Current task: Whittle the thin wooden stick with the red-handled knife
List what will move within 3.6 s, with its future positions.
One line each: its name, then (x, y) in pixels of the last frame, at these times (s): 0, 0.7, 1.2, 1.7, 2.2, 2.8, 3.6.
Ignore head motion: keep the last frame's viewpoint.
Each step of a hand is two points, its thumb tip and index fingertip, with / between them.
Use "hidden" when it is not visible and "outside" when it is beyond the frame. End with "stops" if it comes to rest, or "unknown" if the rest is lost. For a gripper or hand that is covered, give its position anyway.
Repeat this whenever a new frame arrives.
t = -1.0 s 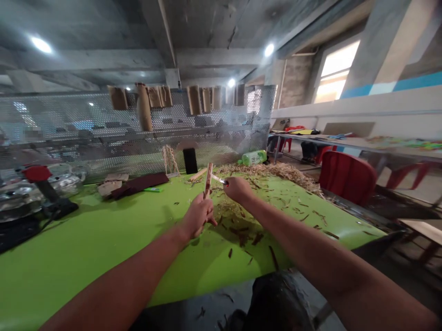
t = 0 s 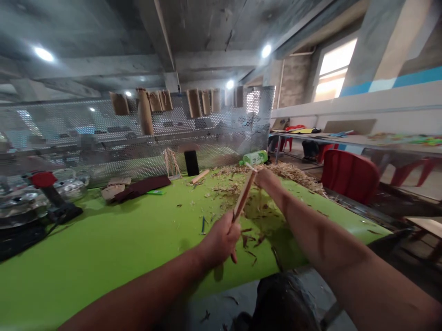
thin wooden stick: (237, 211) (210, 194) (216, 200) (217, 196) (219, 201) (206, 194) (226, 210)
red-handled knife: (257, 172) (218, 188) (231, 177) (233, 177) (235, 177) (215, 192) (254, 174)
left hand: (238, 223)/(237, 215) (215, 198)/(215, 200) (227, 209)/(227, 208) (222, 203)/(224, 199) (227, 207)/(225, 208) (213, 196)/(210, 199) (229, 213)/(229, 213)
right hand: (254, 177)/(254, 180) (221, 190)/(221, 192) (232, 184)/(231, 186) unknown

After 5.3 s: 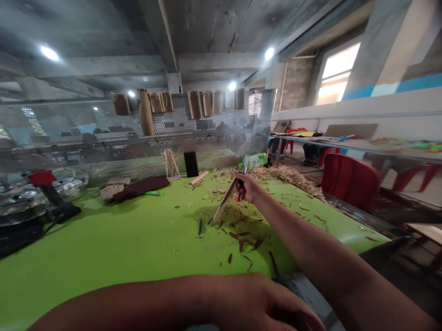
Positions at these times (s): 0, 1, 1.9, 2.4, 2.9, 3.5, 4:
thin wooden stick: (225, 200) (200, 193) (207, 197) (204, 196) (217, 199) (204, 196) (217, 205)
red-handled knife: (242, 178) (210, 197) (226, 182) (213, 197) (212, 197) (211, 198) (236, 175)
left hand: outside (206, 201)/(205, 194) (215, 206)/(214, 200) (212, 205)/(206, 205) (222, 211)/(224, 201) (212, 204)/(208, 204) (222, 212)/(223, 211)
right hand: (233, 173)/(238, 179) (215, 200)/(215, 202) (229, 185)/(228, 187) (216, 199)/(217, 202) unknown

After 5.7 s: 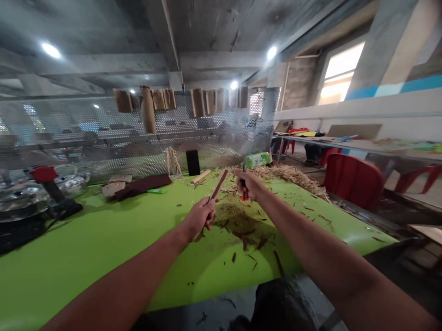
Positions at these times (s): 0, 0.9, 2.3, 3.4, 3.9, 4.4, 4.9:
thin wooden stick: (213, 198) (219, 189) (220, 204) (222, 203) (208, 196) (219, 202) (207, 196)
red-handled knife: (250, 174) (239, 178) hidden (258, 174) (218, 191) (256, 174) (215, 193)
left hand: (217, 202)/(219, 204) (212, 201)/(215, 199) (224, 206)/(225, 205) (228, 210)/(229, 208) (216, 199)/(212, 203) (225, 208)/(227, 206) (215, 198)/(211, 202)

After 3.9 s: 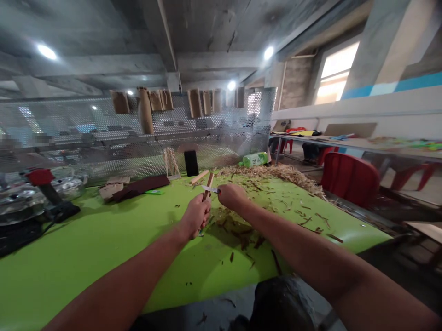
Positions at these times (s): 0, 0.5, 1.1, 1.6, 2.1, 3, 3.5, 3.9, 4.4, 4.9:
thin wooden stick: (207, 196) (218, 202) (205, 196) (209, 198) (222, 210) (213, 200) (215, 201) (216, 201) (217, 200) (214, 197)
red-handled knife: (217, 190) (254, 173) (214, 193) (222, 187) (261, 174) (233, 181) (232, 180) (235, 176) (237, 175) (232, 181)
left hand: (214, 198)/(210, 203) (223, 207)/(225, 206) (213, 197)/(209, 202) (216, 201)/(216, 201) (223, 209)/(224, 208) (214, 198)/(221, 204) (214, 198)/(222, 207) (217, 200)/(223, 206) (219, 202)/(223, 203) (217, 203)/(219, 205)
right hand: (221, 192)/(221, 195) (253, 178)/(252, 180) (217, 195)/(217, 197) (225, 187)/(225, 189) (256, 178)/(255, 179) (223, 185)/(227, 185) (225, 186)/(227, 187) (226, 175)/(230, 180) (227, 174)/(230, 177) (221, 176)/(225, 182)

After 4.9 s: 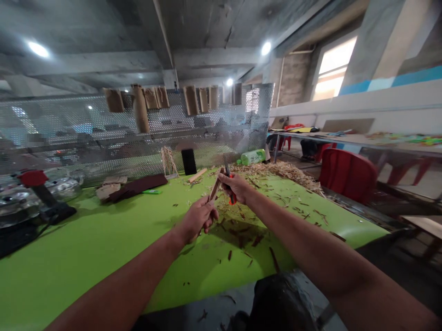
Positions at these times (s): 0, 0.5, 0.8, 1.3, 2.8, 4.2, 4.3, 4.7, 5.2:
thin wooden stick: (212, 196) (201, 191) (200, 193) (217, 202) (211, 199) (215, 201) (211, 197) (203, 195) (230, 208)
red-handled knife: (229, 179) (213, 190) (210, 194) (242, 174) (229, 181) (245, 175) (247, 171) (213, 193) (219, 189)
left hand: (215, 202)/(217, 204) (207, 198)/(203, 196) (207, 199)/(203, 196) (220, 209)/(221, 201) (217, 208)/(218, 199) (219, 204)/(220, 199) (217, 202)/(218, 198) (210, 201)/(206, 201) (228, 211)/(231, 206)
right hand: (218, 174)/(223, 181) (217, 195)/(215, 197) (215, 196)/(215, 199) (240, 181)/(240, 181) (230, 183)/(230, 184) (245, 180)/(244, 181) (247, 177)/(247, 178) (216, 195)/(215, 198) (246, 179)/(246, 181)

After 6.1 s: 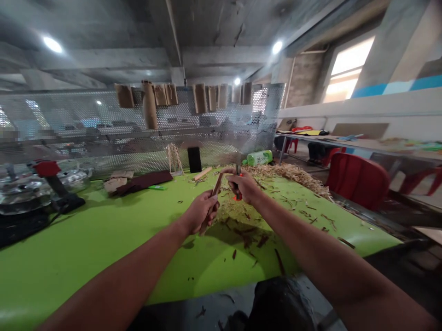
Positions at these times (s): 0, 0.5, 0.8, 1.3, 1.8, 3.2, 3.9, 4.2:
thin wooden stick: (213, 198) (208, 197) (214, 201) (208, 197) (208, 196) (206, 199) (226, 207) (205, 202)
red-handled knife: (238, 181) (221, 187) (235, 176) (221, 186) (241, 174) (217, 189) (251, 172) (224, 185)
left hand: (220, 198)/(219, 198) (214, 195)/(212, 199) (222, 200)/(223, 203) (213, 196)/(212, 200) (214, 198)/(215, 200) (215, 196)/(211, 195) (229, 206)/(231, 198) (214, 196)/(213, 193)
right hand: (227, 177)/(222, 175) (224, 189)/(224, 192) (240, 183)/(239, 184) (223, 189)/(223, 191) (242, 178)/(241, 180) (221, 192)/(220, 194) (250, 179)/(249, 181) (224, 187)/(223, 189)

